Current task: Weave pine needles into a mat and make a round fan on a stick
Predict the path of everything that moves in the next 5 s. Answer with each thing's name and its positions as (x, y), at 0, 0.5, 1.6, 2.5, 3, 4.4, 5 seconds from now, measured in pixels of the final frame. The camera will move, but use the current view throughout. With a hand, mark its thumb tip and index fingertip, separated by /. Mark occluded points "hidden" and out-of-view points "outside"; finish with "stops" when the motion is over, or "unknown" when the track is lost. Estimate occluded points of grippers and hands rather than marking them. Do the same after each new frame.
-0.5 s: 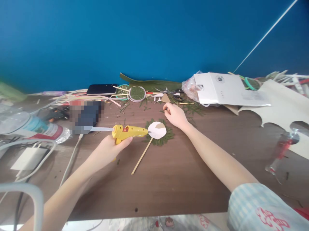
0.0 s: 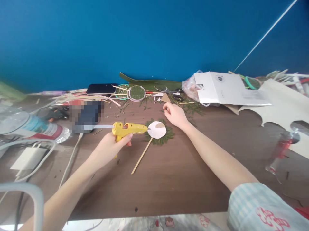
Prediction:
yellow hot glue gun: (127, 129) (128, 128) (133, 123) (139, 124) (141, 125) (140, 132) (134, 132)
left hand: (131, 136)/(128, 146) (133, 135)/(128, 145) (137, 130)/(136, 139) (143, 130)/(142, 138) (146, 132)/(139, 143) (144, 140)/(138, 150) (139, 139)/(135, 149)

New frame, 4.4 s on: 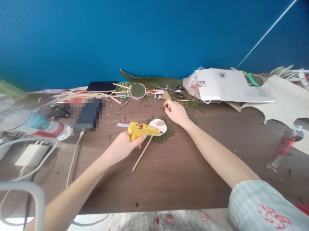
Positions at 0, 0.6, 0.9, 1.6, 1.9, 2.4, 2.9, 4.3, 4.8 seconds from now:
yellow hot glue gun: (141, 130) (135, 129) (131, 130) (128, 130) (135, 124) (152, 116) (121, 101) (104, 126) (104, 126)
round fan on a wooden stick: (158, 128) (158, 128) (158, 128) (158, 128) (158, 128) (158, 128) (158, 128) (158, 128) (155, 120)
left hand: (145, 137)/(139, 147) (140, 136)/(136, 146) (136, 137)/(129, 147) (133, 137)/(125, 148) (139, 131)/(134, 140) (154, 124)/(141, 126) (118, 111)/(114, 106) (136, 143)/(129, 146) (141, 147)/(139, 155)
right hand: (168, 109)/(164, 108) (168, 109)/(164, 108) (168, 109)/(164, 108) (168, 109)/(164, 108) (168, 109)/(164, 108) (168, 109)/(164, 108) (168, 109)/(164, 108) (172, 103)/(172, 103) (176, 100)/(176, 101)

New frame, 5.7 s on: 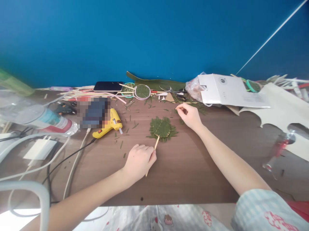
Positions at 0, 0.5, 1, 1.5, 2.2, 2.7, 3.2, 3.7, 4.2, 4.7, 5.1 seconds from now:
left hand: (151, 151)/(148, 158) (152, 150)/(148, 158) (154, 139)/(155, 129) (154, 130)/(156, 123) (154, 131)/(158, 125) (154, 131)/(158, 125) (159, 131)/(159, 127) (157, 130)/(159, 128) (158, 137)/(159, 128) (159, 140)/(159, 128) (159, 141)/(159, 128)
right hand: (178, 111)/(176, 111) (178, 111)/(176, 111) (172, 112)/(171, 115) (164, 130)/(165, 123) (163, 130)/(161, 123) (164, 131)/(162, 125) (164, 131)/(160, 125) (164, 132)/(160, 127) (167, 127)/(162, 128) stops

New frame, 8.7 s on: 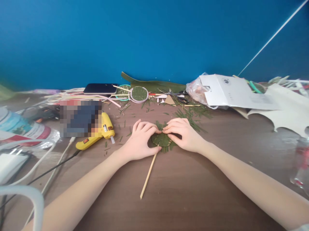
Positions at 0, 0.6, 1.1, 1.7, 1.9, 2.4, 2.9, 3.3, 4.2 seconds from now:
round fan on a wooden stick: (161, 139) (161, 138) (161, 138) (161, 135) (162, 138) (162, 135) (155, 117) (147, 106) (149, 108)
woven green needle mat: (162, 139) (162, 138) (162, 138) (162, 135) (162, 138) (163, 135) (156, 117) (147, 105) (149, 108)
left hand: (159, 148)/(160, 135) (158, 147)/(160, 134) (158, 147)/(160, 134) (157, 143)/(160, 132) (157, 146)/(161, 132) (157, 150)/(149, 155) (149, 130)/(143, 141) (144, 122)/(146, 133) (146, 123)/(146, 134)
right hand: (169, 134)/(163, 135) (168, 133)/(164, 134) (168, 134)/(164, 135) (168, 132)/(163, 133) (168, 134)/(165, 135) (173, 127)/(167, 130) (182, 117)/(176, 115) (170, 141)/(159, 143) (172, 140)/(163, 145)

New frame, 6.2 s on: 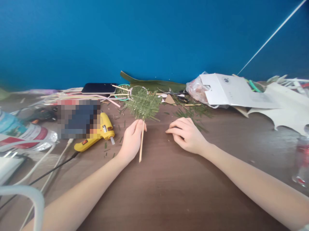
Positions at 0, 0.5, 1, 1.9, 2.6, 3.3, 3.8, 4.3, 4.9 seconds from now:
round fan on a wooden stick: (144, 105) (145, 105) (145, 105) (143, 102) (137, 103) (135, 102) (136, 99) (135, 98) (139, 99)
woven green needle mat: (144, 104) (145, 104) (145, 104) (143, 102) (137, 103) (135, 102) (136, 99) (135, 97) (139, 98)
black-handled scissors: (177, 96) (177, 96) (177, 96) (177, 96) (176, 95) (190, 96) (185, 97) (168, 120) (174, 110)
left hand: (142, 121)/(144, 132) (142, 121)/(144, 133) (142, 121)/(144, 132) (142, 121)/(145, 131) (143, 123)/(146, 131) (144, 124)/(146, 130) (147, 123)/(144, 129) (147, 124)/(142, 131) (147, 122)/(151, 128)
right hand: (175, 133)/(168, 136) (167, 143)/(157, 145) (168, 141)/(161, 144) (187, 103)/(181, 103) (183, 98)/(180, 94) (183, 101)/(197, 91) (174, 98)/(174, 104) (157, 129)/(165, 128) (163, 111)/(166, 118)

